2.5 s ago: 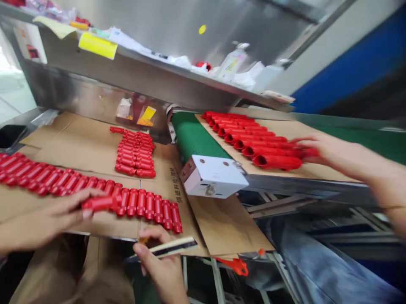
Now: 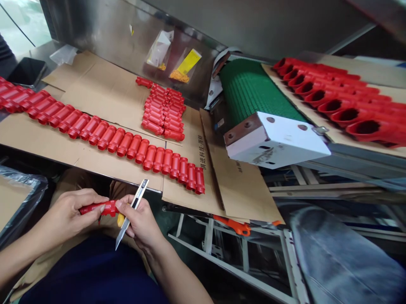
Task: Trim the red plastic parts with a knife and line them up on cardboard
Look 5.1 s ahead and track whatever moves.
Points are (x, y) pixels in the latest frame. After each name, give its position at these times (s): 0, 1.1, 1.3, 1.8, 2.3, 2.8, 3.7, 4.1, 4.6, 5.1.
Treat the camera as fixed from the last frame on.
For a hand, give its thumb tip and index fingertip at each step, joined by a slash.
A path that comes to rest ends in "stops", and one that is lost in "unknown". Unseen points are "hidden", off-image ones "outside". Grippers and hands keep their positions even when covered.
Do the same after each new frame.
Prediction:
utility knife with cream handle: (132, 213) (139, 208) (137, 213) (125, 258) (134, 248) (137, 246) (135, 239) (130, 243) (134, 247) (133, 243)
red plastic tube part: (100, 208) (101, 198) (98, 199) (95, 198) (88, 198) (88, 200) (95, 203) stops
left hand: (103, 206)/(112, 205) (90, 201)/(88, 191) (98, 202)/(87, 186) (97, 189)/(95, 182) (87, 190)/(88, 181) (87, 190)/(89, 181) (94, 200)/(88, 192) (95, 207)/(88, 201) stops
right hand: (112, 197)/(118, 208) (115, 201)/(118, 209) (107, 212)/(112, 217) (97, 231)/(99, 223) (105, 236)/(98, 223) (105, 235)/(99, 223) (109, 220)/(105, 207) (105, 220)/(100, 208) (107, 225)/(102, 211) (105, 221)/(101, 209)

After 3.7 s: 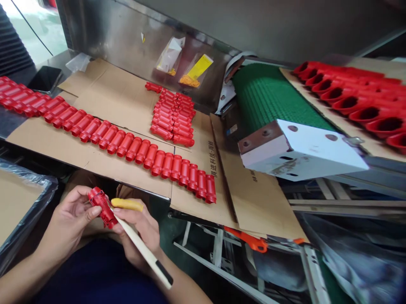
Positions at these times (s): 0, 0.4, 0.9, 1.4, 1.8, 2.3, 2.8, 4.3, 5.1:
utility knife with cream handle: (143, 249) (137, 253) (142, 258) (141, 253) (161, 212) (154, 255) (148, 251) (152, 251) (142, 269)
red plastic tube part: (103, 208) (100, 208) (101, 210) (102, 209) (97, 222) (89, 205) (90, 207) (92, 203) (103, 218)
left hand: (103, 205)/(97, 196) (103, 212)/(97, 205) (103, 212)/(97, 205) (104, 212)/(98, 204) (102, 203)/(108, 195) (102, 205)/(95, 196) (104, 208)/(98, 197) (96, 202)/(91, 179) (107, 202)/(118, 198)
right hand: (117, 226)/(114, 212) (113, 226)/(108, 214) (115, 231)/(110, 217) (113, 227)/(109, 215) (131, 203)/(128, 205) (122, 225)/(118, 210) (116, 228)/(111, 215) (144, 263)/(127, 262) (100, 249)/(91, 233)

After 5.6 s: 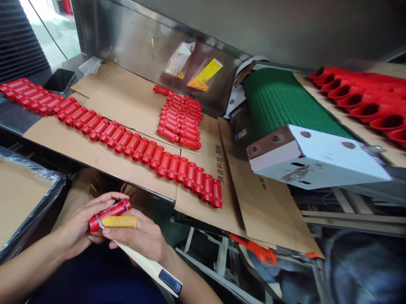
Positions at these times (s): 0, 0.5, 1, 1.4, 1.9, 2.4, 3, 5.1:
utility knife with cream handle: (146, 265) (142, 285) (166, 243) (154, 250) (152, 249) (159, 252) (166, 234) (244, 207)
red plastic tube part: (110, 215) (110, 214) (111, 210) (114, 213) (114, 214) (114, 216) (115, 222) (237, 205)
left hand: (116, 201)/(125, 199) (118, 200)/(123, 199) (112, 201)/(114, 188) (111, 209)/(107, 204) (112, 213)/(107, 209) (110, 213)/(105, 207) (114, 215)/(112, 207) unknown
right hand: (109, 246)/(99, 228) (102, 238)/(96, 242) (136, 224)/(133, 214) (128, 223)/(124, 210) (126, 223)/(122, 211) (130, 222)/(124, 214) (132, 215)/(126, 211) (232, 207)/(230, 204)

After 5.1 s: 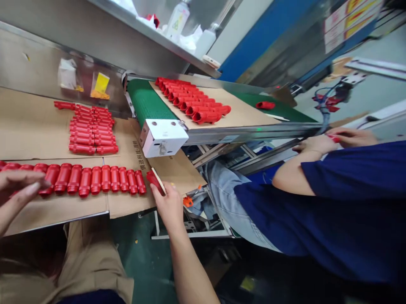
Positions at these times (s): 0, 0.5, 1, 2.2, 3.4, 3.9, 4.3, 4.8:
utility knife with cream handle: (159, 182) (189, 207) (170, 206) (99, 256) (102, 263) (129, 271) hidden hidden
red plastic tube part: (64, 106) (65, 104) (59, 149) (46, 266) (44, 274) (96, 218) (136, 174) (186, 121)
white wiping cloth: (146, 22) (146, 22) (146, 22) (146, 22) (146, 22) (146, 22) (146, 22) (139, 14)
right hand: (152, 186)/(152, 184) (178, 201)/(177, 197) (142, 201)/(139, 206) (56, 267)/(60, 277) (61, 271)/(63, 281) (98, 269)/(85, 236) unknown

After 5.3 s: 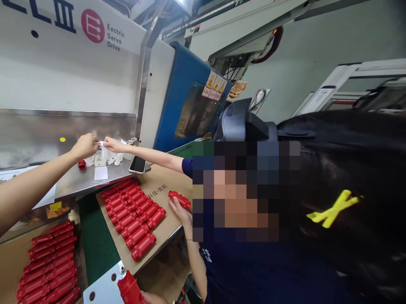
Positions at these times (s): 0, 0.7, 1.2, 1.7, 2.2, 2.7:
red plastic tube part: (130, 289) (130, 293) (136, 294) outside outside outside
white wiping cloth: (96, 147) (92, 140) (98, 143) (97, 143) (97, 144) (51, 302)
left hand: (103, 145)/(101, 140) (96, 143)/(93, 138) (103, 145)/(102, 139) (103, 149)/(102, 142) (101, 139)/(99, 139) outside
right hand: (103, 127)/(101, 131) (114, 152)/(117, 144) (170, 191)/(167, 189) (174, 189)/(171, 184) (155, 254)/(154, 243) outside

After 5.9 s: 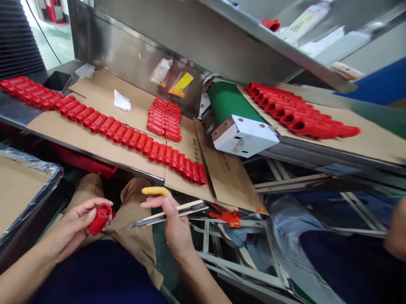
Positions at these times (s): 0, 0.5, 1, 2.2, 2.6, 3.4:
utility knife with cream handle: (171, 214) (131, 208) (145, 211) (171, 208) (155, 187) (155, 209)
red plastic tube part: (100, 219) (103, 203) (107, 187) (113, 190) (116, 185) (109, 177)
left hand: (97, 208)/(108, 202) (100, 204)/(105, 195) (105, 183)/(109, 180) (111, 182)/(118, 183) (114, 180)/(118, 177) (109, 170)/(108, 164)
right hand: (167, 195)/(145, 208) (103, 208)/(108, 221) (120, 202)/(115, 189) (140, 192)/(134, 194) (133, 178)/(126, 195) (128, 201)/(125, 185)

